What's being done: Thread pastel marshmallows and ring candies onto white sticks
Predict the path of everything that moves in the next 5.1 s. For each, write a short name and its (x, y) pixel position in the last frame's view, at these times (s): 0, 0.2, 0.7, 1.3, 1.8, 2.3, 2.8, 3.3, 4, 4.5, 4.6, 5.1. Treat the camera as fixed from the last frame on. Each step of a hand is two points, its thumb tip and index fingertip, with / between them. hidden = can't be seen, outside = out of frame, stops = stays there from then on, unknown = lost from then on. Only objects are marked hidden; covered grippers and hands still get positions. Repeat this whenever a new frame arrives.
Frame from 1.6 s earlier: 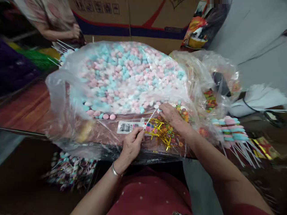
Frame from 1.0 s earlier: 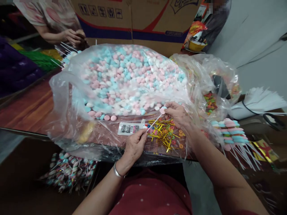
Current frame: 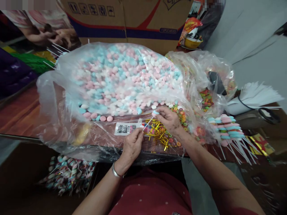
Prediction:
pink and blue marshmallow pair: (155, 113) (154, 114) (144, 124) (144, 125) (145, 125) (146, 125) stops
small ring candy: hidden hidden hidden hidden hidden hidden (160, 112) (160, 113) (160, 114) (152, 122) (150, 123) (150, 122)
right hand: (155, 115)/(154, 113) (154, 116)/(152, 114) (149, 123)/(144, 117) (169, 110)/(167, 113) (168, 113)/(165, 115) (165, 110)/(161, 110) (160, 112)/(158, 110) (160, 116)/(158, 112) (161, 117)/(159, 114) (153, 124)/(149, 121) (153, 124)/(148, 119) (157, 107)/(153, 106)

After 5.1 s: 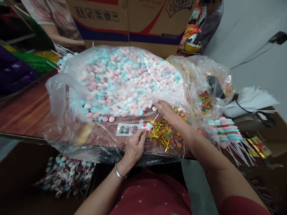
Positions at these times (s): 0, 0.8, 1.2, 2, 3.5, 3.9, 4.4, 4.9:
white and pink marshmallow pair: hidden hidden hidden hidden (154, 117) (150, 122) (151, 121) (152, 121)
right hand: (158, 108)/(154, 108) (159, 109)/(157, 111) (157, 108)/(155, 107) (154, 111)/(151, 112) (156, 118)/(151, 115) (151, 124)/(145, 119) (175, 121)/(172, 123) unknown

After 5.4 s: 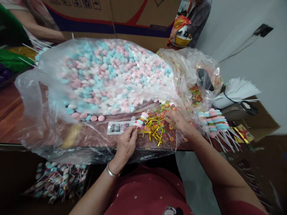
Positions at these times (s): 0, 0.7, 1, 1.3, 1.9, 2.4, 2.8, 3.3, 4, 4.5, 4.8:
white and pink marshmallow pair: (144, 116) (149, 119) (149, 119) (150, 120) (148, 119) (145, 117) (146, 118) (147, 118) (142, 116) stops
green ring candy: hidden (155, 112) (155, 112) (156, 112) (152, 116) (148, 114) (149, 115) (150, 115) (144, 112) stops
right hand: (165, 118)/(166, 122) (155, 114)/(155, 110) (155, 113)/(155, 110) (156, 115)/(155, 111) (153, 118)/(150, 115) (158, 108)/(152, 105) (162, 100)/(158, 97) (160, 98)/(156, 96) (154, 105)/(150, 103) (152, 108)/(150, 108) (151, 109)/(149, 110)

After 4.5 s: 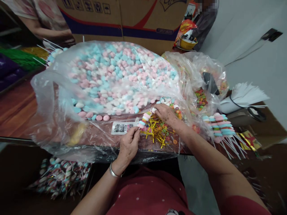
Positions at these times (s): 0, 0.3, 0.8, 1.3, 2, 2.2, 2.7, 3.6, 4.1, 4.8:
white stick for candy skewer: (144, 121) (144, 121) (147, 121) (148, 120) (146, 121) (144, 121) (146, 118) (209, 117) (213, 122) (213, 127)
white and pink marshmallow pair: (146, 117) (146, 118) (149, 118) (149, 118) (147, 119) (145, 119) (146, 118) (211, 118) hidden hidden
green ring candy: (148, 113) (149, 115) (151, 115) (152, 115) (148, 116) (147, 117) (148, 115) (212, 114) hidden hidden
white and pink marshmallow pair: (154, 110) (153, 111) (157, 107) (155, 110) (150, 114) (148, 115) (149, 111) (209, 108) (208, 117) (208, 119)
clear printed candy wrapper: (125, 128) (125, 128) (125, 128) (125, 128) (125, 128) (125, 128) (125, 128) (125, 128) (125, 128) (134, 127)
left hand: (139, 131)/(141, 132) (139, 131)/(141, 131) (140, 132)/(143, 131) (140, 132)/(143, 130) (140, 131)/(143, 132) (140, 131)/(143, 131) (139, 131)/(142, 132) (142, 137)/(141, 135) (139, 136)/(143, 135) (134, 128)/(132, 128)
right hand: (156, 110)/(153, 110) (155, 111)/(153, 112) (157, 107)/(159, 106) (155, 110)/(156, 108) (153, 116)/(147, 112) (151, 117)/(145, 113) (149, 118)/(153, 105) (204, 119)/(205, 107) (213, 123)/(214, 117) (186, 139)/(184, 134)

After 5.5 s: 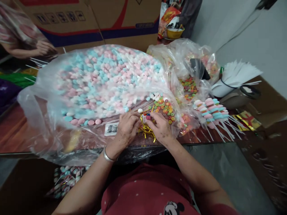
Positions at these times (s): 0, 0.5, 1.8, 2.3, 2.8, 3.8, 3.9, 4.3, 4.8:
clear printed candy wrapper: (142, 120) (153, 129) (163, 136) (155, 135) (151, 132) (150, 132) (150, 133) (150, 136) (148, 135)
finished marshmallow skewer: hidden hidden hidden (215, 118) (200, 113) (174, 129) (173, 131) (168, 134) (166, 134)
left hand: (140, 121)/(140, 123) (152, 130)/(149, 131) (160, 137)/(160, 141) (155, 135)/(156, 138) (149, 130)/(151, 132) (147, 134)/(147, 137) (147, 133)/(147, 137) (148, 135)/(148, 139) (148, 135)/(145, 140)
right hand: (148, 120)/(147, 116) (159, 126)/(160, 132) (172, 133)/(173, 140) (215, 125)/(215, 127) (225, 127)/(218, 125) (201, 133)/(194, 130) (200, 134)/(193, 131) (196, 132)/(189, 131) (190, 133)/(185, 133)

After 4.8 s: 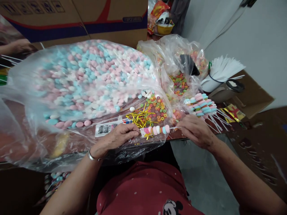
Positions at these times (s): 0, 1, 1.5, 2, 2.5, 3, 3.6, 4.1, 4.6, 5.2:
clear printed candy wrapper: (140, 133) (137, 135) (138, 131) (130, 111) (118, 118) (121, 112) (118, 117) (119, 116) (114, 119) (117, 121)
finished marshmallow skewer: (157, 130) (149, 133) (149, 135) (144, 126) (134, 132) (136, 127) (137, 129) (135, 130) (131, 131) (130, 133)
left hand: (139, 133)/(137, 138) (137, 136)/(138, 137) (142, 137)/(146, 131) (131, 131)/(128, 117) (123, 109)/(121, 108) (121, 115)/(126, 115) (124, 111)/(128, 114) (125, 114)/(133, 117) (112, 109)/(118, 109) (118, 110)/(122, 118)
right hand: (180, 127)/(176, 128) (170, 129)/(168, 133) (166, 139)/(167, 144) (157, 140)/(154, 145) (148, 145)/(146, 149) (147, 139)/(146, 144) (148, 142)/(146, 143) (144, 141)/(143, 147) (145, 143)/(143, 148) (140, 148)/(141, 150)

